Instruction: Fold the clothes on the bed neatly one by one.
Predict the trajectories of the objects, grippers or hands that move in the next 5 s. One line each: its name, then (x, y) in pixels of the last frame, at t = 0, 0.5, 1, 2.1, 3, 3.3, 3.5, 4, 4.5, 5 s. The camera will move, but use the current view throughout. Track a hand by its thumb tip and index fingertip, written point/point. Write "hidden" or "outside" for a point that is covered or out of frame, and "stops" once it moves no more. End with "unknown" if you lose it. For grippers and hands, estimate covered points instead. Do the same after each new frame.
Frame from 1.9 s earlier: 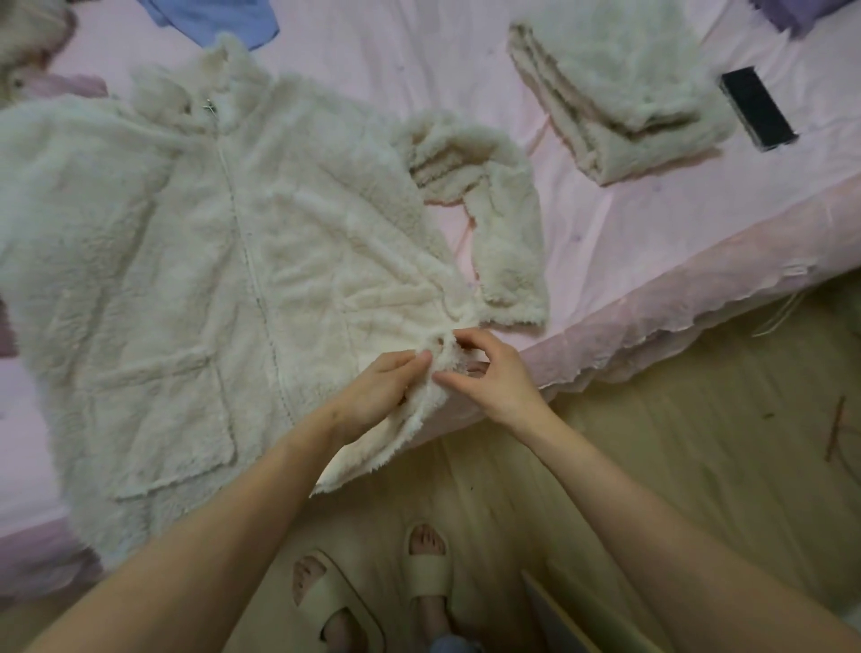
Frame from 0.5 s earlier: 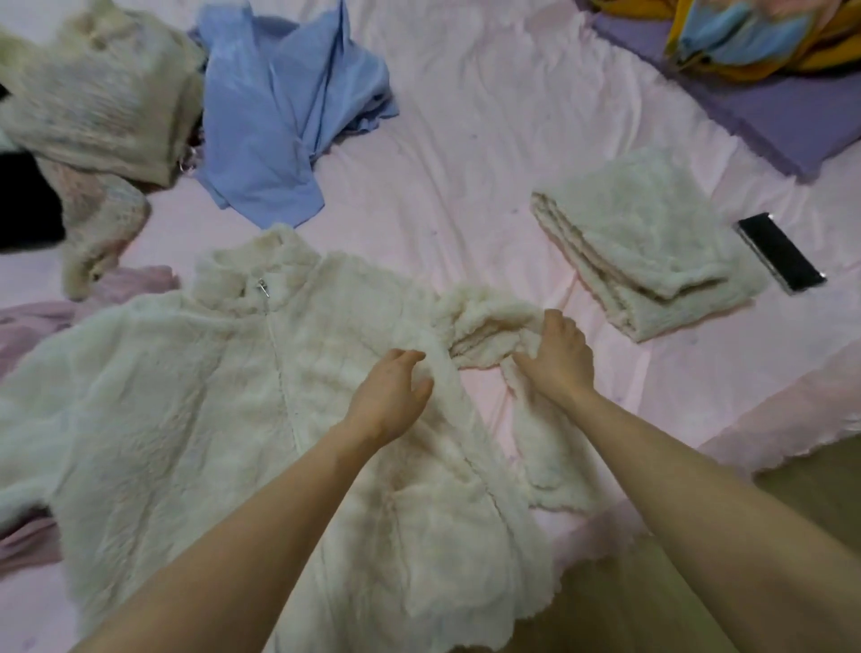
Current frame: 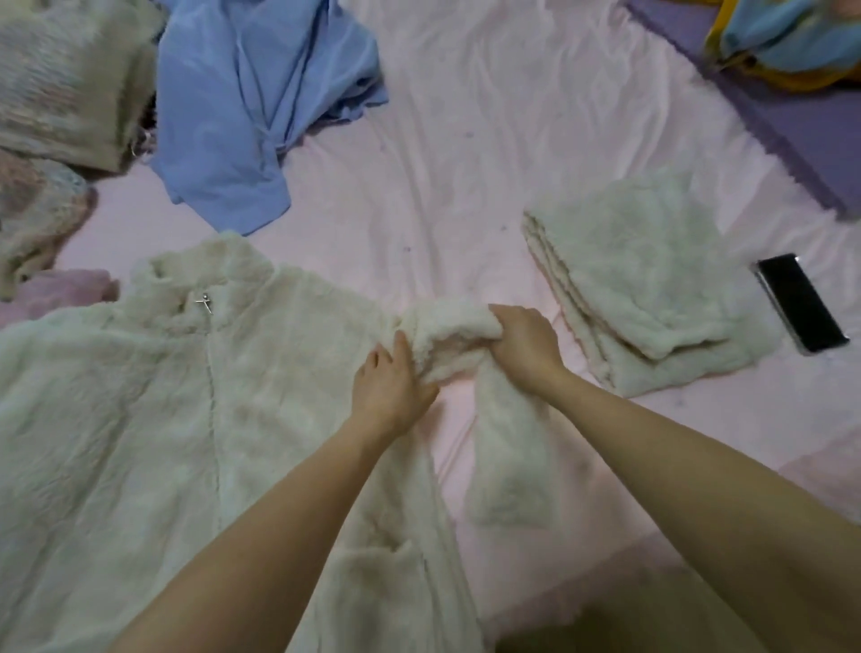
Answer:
cream fleece zip-up jacket: (218, 471) (236, 440) (224, 447) (230, 451) (228, 444) (228, 455) (220, 443) (233, 418) (260, 408) (297, 402)
left hand: (436, 380)/(394, 329) (439, 364)/(393, 308) (370, 340)/(363, 324) (357, 326)/(323, 283) (327, 345)/(283, 285) (324, 355)/(282, 289) (346, 321)/(330, 280) (484, 363)/(473, 322) (522, 264)/(496, 278) (685, 274)/(700, 271)
right hand: (486, 332)/(480, 327) (495, 336)/(500, 310) (399, 324)/(398, 313) (386, 252)/(392, 245) (361, 245)/(350, 241) (358, 310)/(347, 280) (433, 280)/(420, 253) (523, 363)/(535, 352) (602, 264)/(609, 274) (723, 250)/(689, 237)

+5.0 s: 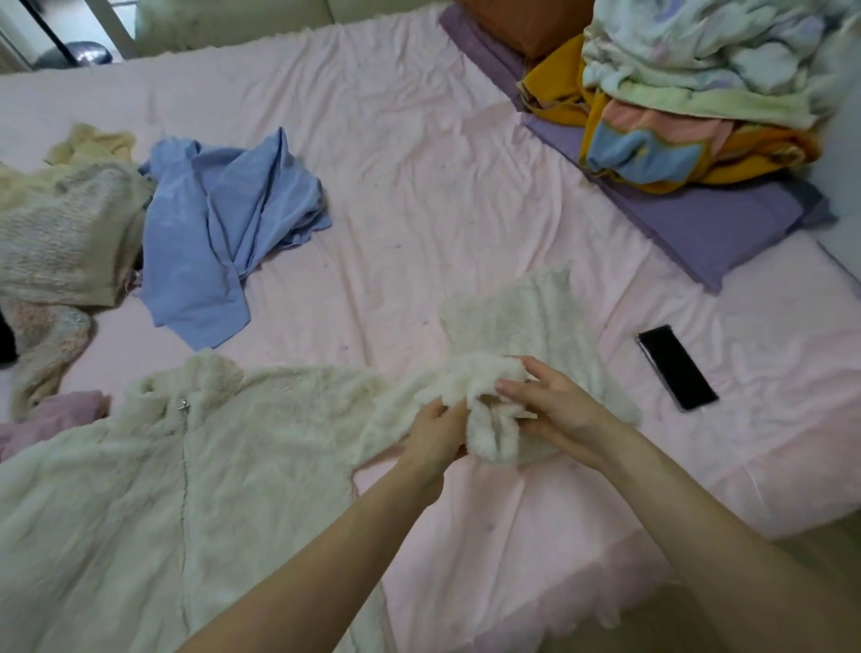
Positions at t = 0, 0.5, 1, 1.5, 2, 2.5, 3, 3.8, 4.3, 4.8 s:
cream fleece zip-up jacket: (186, 525) (168, 532) (178, 522) (176, 516) (215, 508) (270, 496) (189, 549) (152, 580) (200, 547) (202, 531)
left hand: (481, 398)/(493, 394) (493, 383)/(482, 415) (569, 354)/(550, 342) (555, 310)/(578, 328) (559, 453)/(546, 360) (579, 416)/(557, 360) (304, 357)/(305, 358) (109, 507)/(115, 466) (247, 425)/(247, 407) (272, 409)/(251, 386)
right hand: (494, 384)/(487, 368) (537, 350)/(519, 338) (567, 339)/(555, 313) (602, 301)/(593, 327) (628, 343)/(624, 336) (626, 361)/(625, 362) (410, 339)/(390, 313) (226, 479)/(222, 455) (318, 369)/(331, 385) (298, 363)/(312, 361)

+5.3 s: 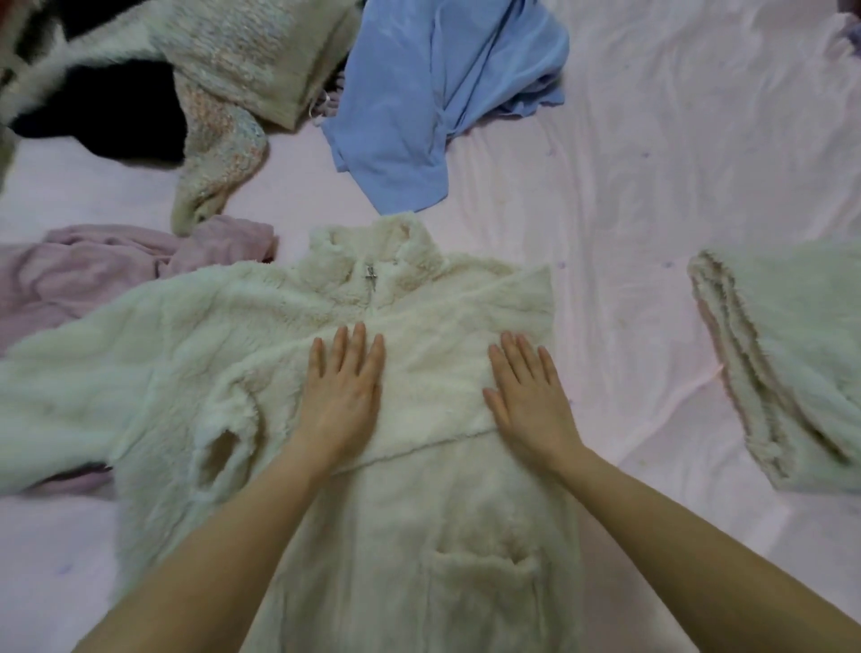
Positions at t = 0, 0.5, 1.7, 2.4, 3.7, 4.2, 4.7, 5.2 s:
cream fleece zip-up jacket: (370, 451) (341, 471) (195, 470) outside outside outside (257, 474) (237, 466)
left hand: (377, 372)/(377, 326) (178, 435)/(210, 403) outside outside outside outside (91, 335)/(88, 319) (11, 377)/outside
right hand: (488, 387)/(496, 351) (353, 444)/(339, 387) outside outside outside outside (176, 296)/(167, 298) (87, 359)/(126, 317)

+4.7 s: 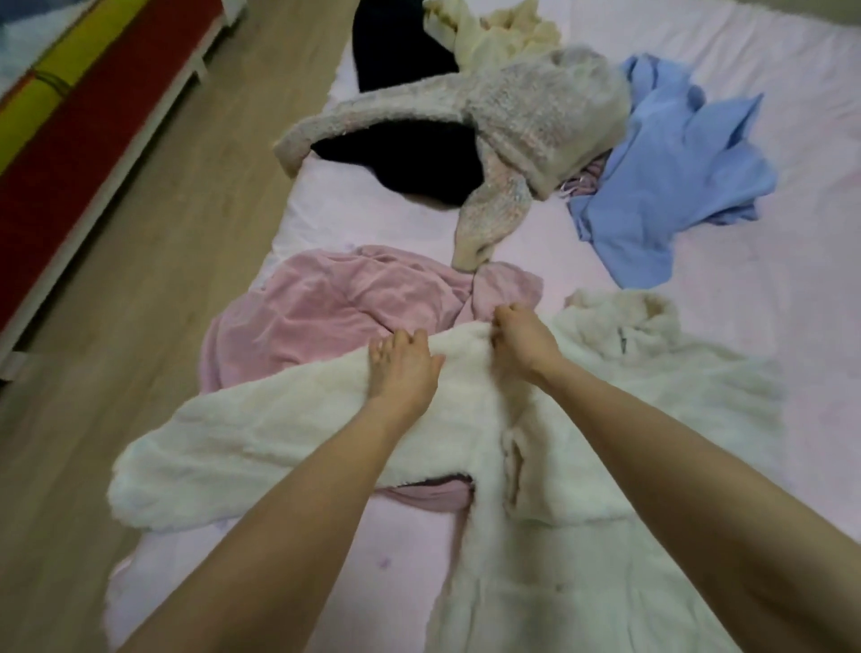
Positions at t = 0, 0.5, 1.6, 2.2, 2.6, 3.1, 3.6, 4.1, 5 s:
cream fleece zip-up jacket: (612, 505) (631, 497) (451, 499) (746, 559) (762, 545) (774, 537) (638, 498) (654, 482) (649, 495)
left hand: (437, 350)/(421, 334) (370, 374)/(349, 329) (129, 379)/(151, 340) (597, 329)/(604, 249) (675, 400)/(684, 365) (751, 372)/(751, 372) (627, 398)/(636, 365) (612, 328)/(614, 317) (566, 477)/(548, 419)
right hand: (504, 331)/(499, 331) (433, 371)/(449, 338) (141, 319)/(121, 362) (755, 320)/(821, 327) outside/(856, 430) outside (759, 425)/(772, 436) (786, 374)/(804, 358) (594, 483)/(588, 426)

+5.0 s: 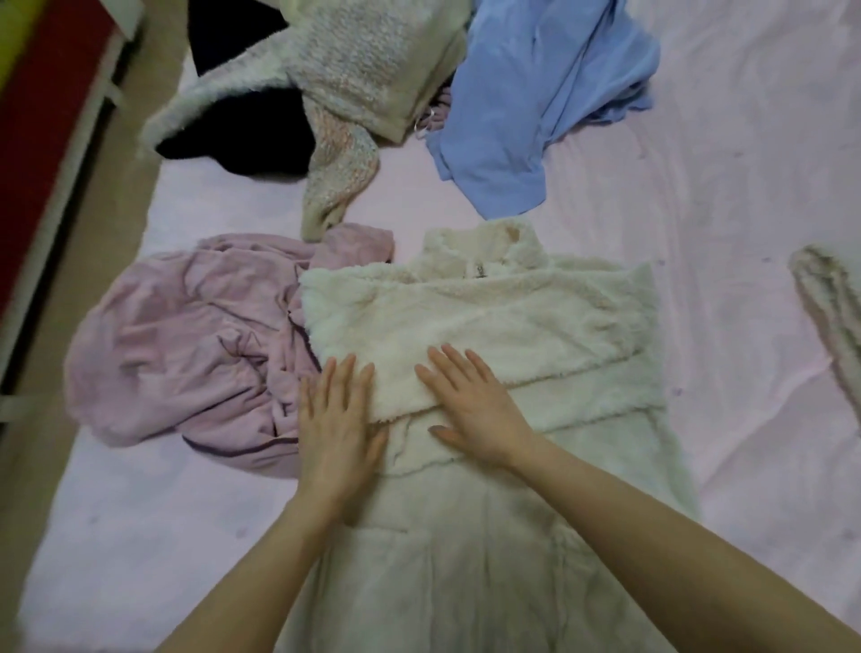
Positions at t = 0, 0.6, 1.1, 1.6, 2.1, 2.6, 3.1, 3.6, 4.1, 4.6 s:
cream fleece zip-up jacket: (484, 431) (478, 448) (474, 434) (486, 422) (484, 407) (491, 445) (492, 467) (485, 482) (502, 511) outside
left hand: (384, 429)/(369, 375) (356, 435)/(350, 433) (427, 399)/(424, 338) (429, 378)/(443, 311) (471, 349)/(438, 295) (486, 461)/(472, 412) outside outside/(448, 624) outside/(390, 636) outside
right hand: (436, 428)/(427, 374) (403, 332)/(408, 332) (502, 321)/(520, 299) (639, 288)/(657, 247) (566, 310)/(585, 274) (559, 443)/(562, 420) outside/(518, 649) outside/(522, 620) outside outside

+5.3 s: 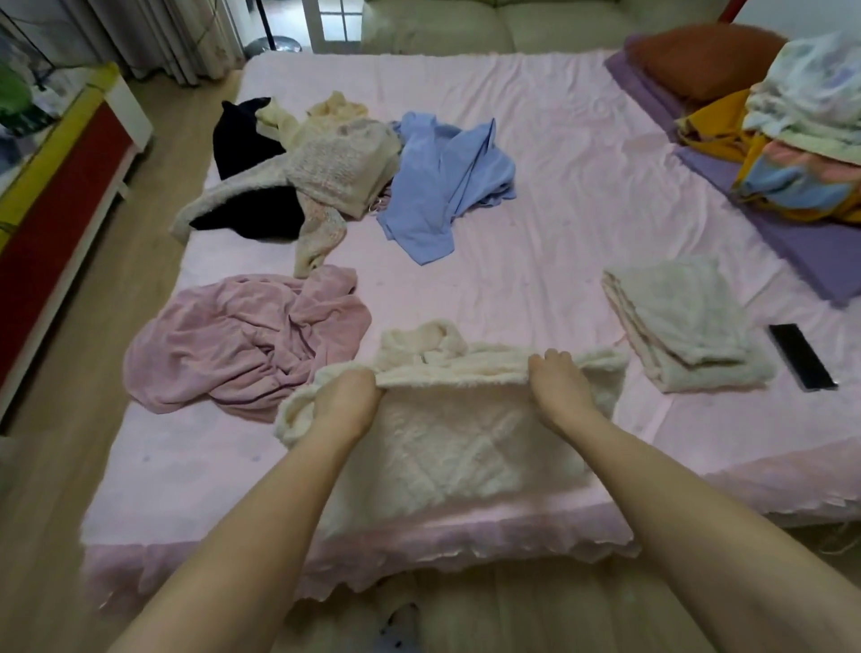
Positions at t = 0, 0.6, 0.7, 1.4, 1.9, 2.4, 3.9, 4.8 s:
cream fleece zip-up jacket: (451, 431) (441, 408) (441, 409) (497, 246) (491, 347) (488, 356) (484, 349) (512, 339)
left hand: (380, 381)/(377, 379) (394, 348)/(378, 346) (403, 354)/(378, 353) (464, 252)/(455, 241) (459, 373)/(459, 377) (478, 343)/(470, 326) (423, 327)/(403, 324) (531, 316)/(513, 280)
right hand: (551, 376)/(541, 370) (473, 334)/(478, 331) (465, 343)/(474, 343) (546, 250)/(553, 252) (549, 395)/(541, 398) (496, 353)/(503, 330) (459, 312)/(472, 303) (545, 285)/(527, 294)

